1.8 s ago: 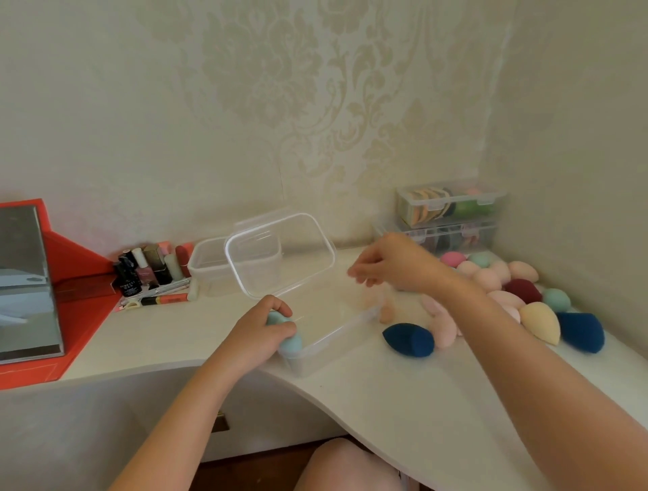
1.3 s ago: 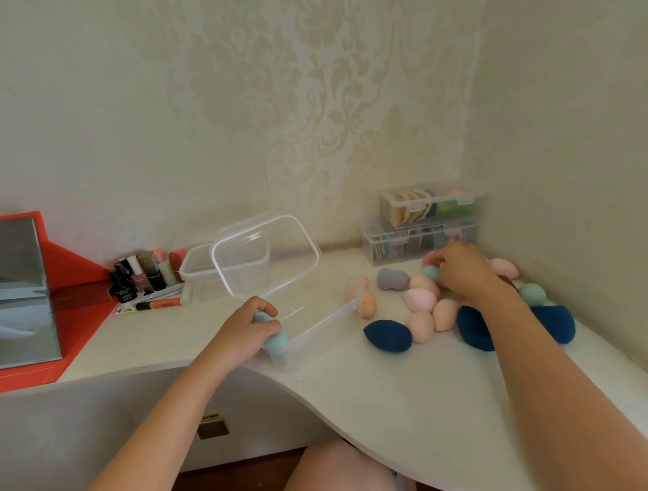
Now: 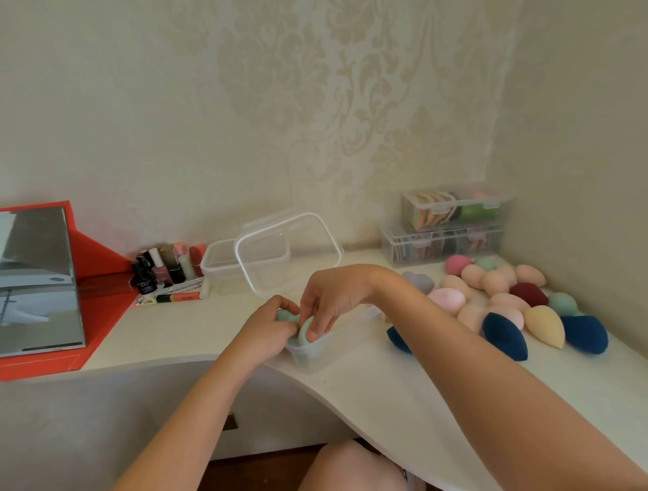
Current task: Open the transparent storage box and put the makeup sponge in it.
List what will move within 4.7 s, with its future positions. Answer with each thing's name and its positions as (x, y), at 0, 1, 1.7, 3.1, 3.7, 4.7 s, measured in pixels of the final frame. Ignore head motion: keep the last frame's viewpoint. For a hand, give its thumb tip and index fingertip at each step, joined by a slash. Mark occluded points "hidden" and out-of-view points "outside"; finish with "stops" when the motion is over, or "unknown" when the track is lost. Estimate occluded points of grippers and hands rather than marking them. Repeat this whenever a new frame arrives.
left hand: (301, 324)/(299, 313) (303, 313)/(317, 322) (316, 334)/(321, 343) (314, 330)/(316, 319) (316, 324)/(321, 326) (318, 330)/(323, 330)
right hand: (307, 337)/(302, 330) (312, 334)/(316, 314) (471, 264)/(475, 257) (312, 317)/(308, 300) (327, 304)/(318, 301) (557, 274)/(562, 281)

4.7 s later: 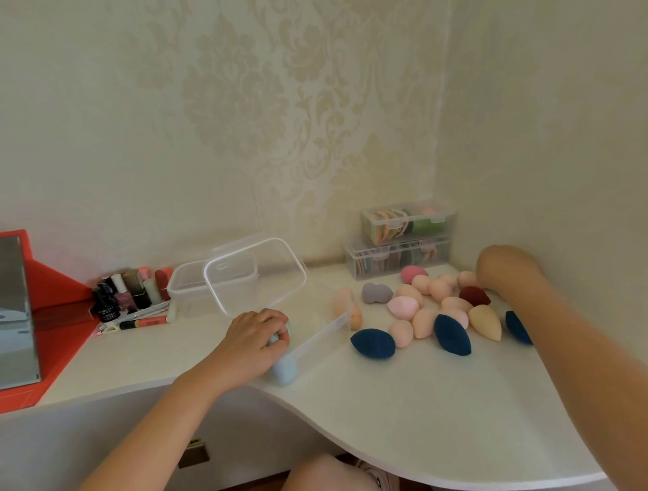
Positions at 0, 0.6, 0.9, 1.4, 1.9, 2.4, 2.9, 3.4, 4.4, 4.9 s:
mint green makeup sponge: hidden (298, 316) (291, 338) (287, 340) (290, 338) (290, 340) hidden hidden hidden hidden
lavender gourd-shaped sponge: (377, 294) (377, 294) (377, 294) (377, 294) (374, 292) (326, 274) (303, 329) (297, 342) (295, 358) (295, 358)
dark blue makeup sponge: (373, 343) (373, 343) (373, 343) (373, 343) (373, 343) (373, 343) (373, 343) (373, 343) (372, 346) (298, 294)
left hand: (285, 341)/(290, 342) (284, 335)/(289, 336) (282, 343)/(286, 342) (279, 340)/(308, 332) (280, 340)/(305, 329) (282, 341)/(307, 329) (281, 337)/(304, 328) (286, 334)/(304, 327) (298, 326)/(292, 328) (299, 324)/(291, 326)
right hand: (491, 276)/(495, 282) (309, 329)/(293, 308) (301, 347)/(296, 333) (305, 334)/(291, 335) (382, 290)/(373, 270) (326, 270)/(324, 270) (294, 334)/(294, 328) (284, 351)/(293, 329) (356, 353)/(364, 331) (293, 297)/(296, 288)

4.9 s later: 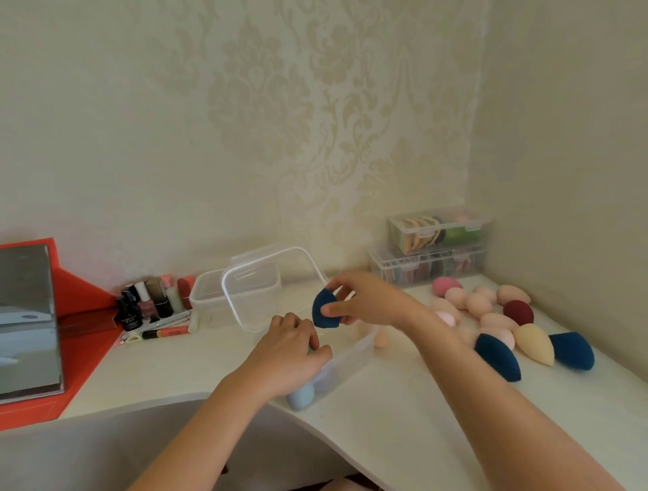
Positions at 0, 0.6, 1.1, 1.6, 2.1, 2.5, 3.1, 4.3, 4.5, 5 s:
dark blue makeup sponge: (326, 309) (316, 336) (319, 333) (321, 336) (320, 334) (315, 326) hidden hidden hidden hidden
dark blue makeup sponge: (498, 356) (498, 356) (498, 356) (506, 369) (380, 296) (332, 339) (327, 338) (339, 349) stops
dark blue makeup sponge: (572, 350) (572, 350) (572, 350) (572, 350) (572, 350) (572, 350) (572, 350) (574, 357) (577, 360) (470, 308)
left hand: (327, 341)/(318, 342) (333, 338)/(320, 327) (327, 335)/(331, 316) (326, 338)/(329, 316) (326, 338)/(328, 315) (332, 337)/(331, 319) (333, 341)/(342, 311) (326, 340)/(341, 327) stops
right hand: (322, 311)/(323, 301) (320, 331)/(320, 333) (398, 307)/(408, 299) (485, 353)/(478, 311) (374, 298)/(367, 286) (323, 340)/(334, 331) (336, 334)/(337, 316) (548, 328)/(540, 320) (567, 344)/(560, 338) (469, 308)/(447, 299)

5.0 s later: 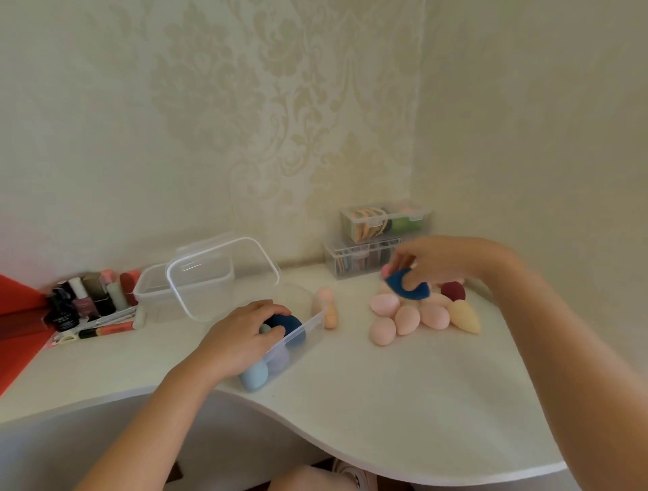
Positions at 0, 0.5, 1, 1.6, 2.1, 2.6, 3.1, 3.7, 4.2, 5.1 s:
dark blue makeup sponge: (287, 328) (275, 322) (274, 324) (272, 318) (287, 332) stops
dark blue makeup sponge: (407, 283) (296, 315) (297, 339) (296, 342) (307, 340) (310, 350) stops
orange makeup sponge: (330, 317) (330, 317) (330, 317) (330, 317) (330, 317) (340, 315) (301, 281) (297, 312) (301, 321) (296, 310)
left hand: (279, 323)/(293, 309) (280, 321)/(290, 325) (287, 318)/(292, 314) (276, 319)/(280, 302) (304, 325)/(310, 321) (302, 330)/(305, 330) (303, 331)/(307, 331) (312, 332)/(313, 321) (312, 336)/(312, 333) (311, 336)/(313, 328)
right hand: (407, 284)/(389, 278) (306, 311)/(282, 321) (296, 326)/(296, 322) (280, 338)/(286, 319) (308, 296)/(293, 291) (338, 329)/(320, 309) (309, 285)/(293, 272) (300, 316)/(299, 316) (297, 304)/(293, 304) (370, 334)/(365, 325)

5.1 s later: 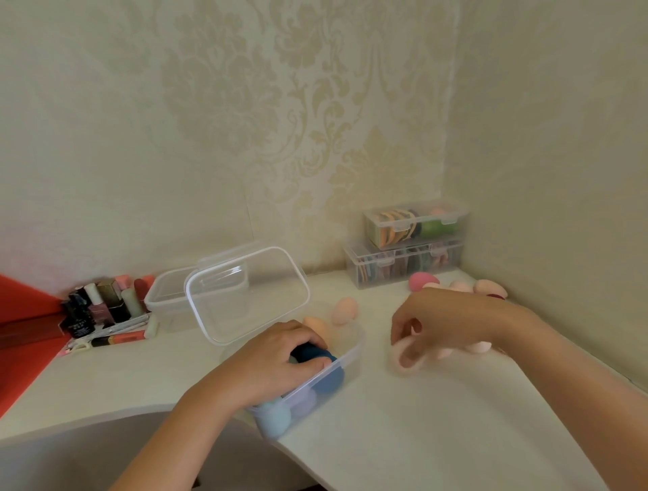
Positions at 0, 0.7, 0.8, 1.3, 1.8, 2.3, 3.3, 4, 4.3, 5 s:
clear storage box with hinged lid: (302, 375) (302, 375) (302, 375) (302, 375) (302, 375) (302, 375) (302, 375) (302, 375) (302, 375) (284, 370)
dark blue makeup sponge: (307, 353) (305, 354) (305, 354) (307, 354) (306, 351) (305, 349) (307, 358) (306, 345) (301, 339) (304, 355)
pale pink makeup sponge: (406, 354) (332, 339) stops
yellow makeup sponge: (511, 338) (511, 338) (511, 338) (511, 338) (516, 350) (469, 295) (347, 354) (340, 357) stops
left hand: (329, 359)/(331, 348) (332, 360)/(330, 359) (331, 360)/(328, 362) (332, 358)/(338, 356) (329, 355)/(338, 352) (332, 355)/(339, 353) (318, 374)/(336, 363) (335, 357)/(326, 342) (332, 345)/(322, 328) (235, 280)/(260, 283)
right hand: (398, 359)/(392, 348) (339, 344)/(328, 343) (339, 341)/(333, 340) (315, 329)/(319, 322) (492, 320)/(500, 300) (463, 301)/(458, 279) (334, 358)/(330, 350) (337, 354)/(350, 339) (339, 355)/(327, 303) (332, 383)/(335, 281)

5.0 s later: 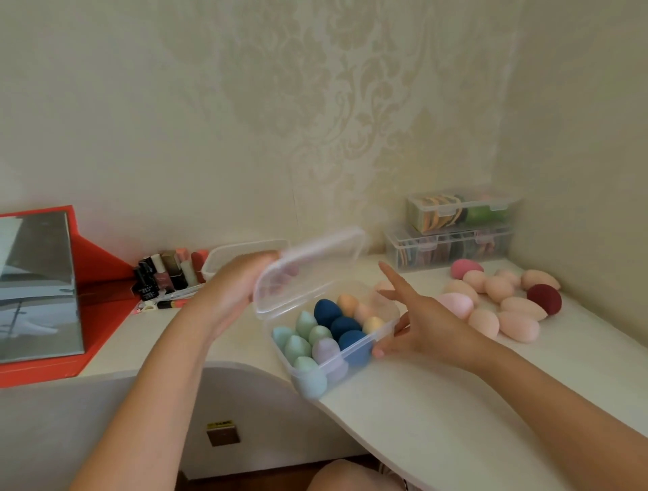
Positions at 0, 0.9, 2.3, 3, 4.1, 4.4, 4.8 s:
clear storage box with hinged lid: (327, 339) (330, 327) (353, 251) stops
clear storage box with hinged lid: (243, 257) (243, 257) (243, 257) (254, 270) (316, 314) (320, 312) (326, 317)
left hand: (285, 254)/(308, 258) (350, 350)/(322, 281) (355, 266)/(348, 230) (229, 290)/(239, 274) (259, 360)/(285, 319) (300, 330)/(292, 325) (319, 237)/(311, 250)
right hand: (371, 355)/(378, 261) (372, 330)/(367, 269) (402, 296)/(392, 285) (378, 316)/(370, 304) (346, 326)/(333, 286) (345, 328)/(337, 291) (370, 315)/(375, 285)

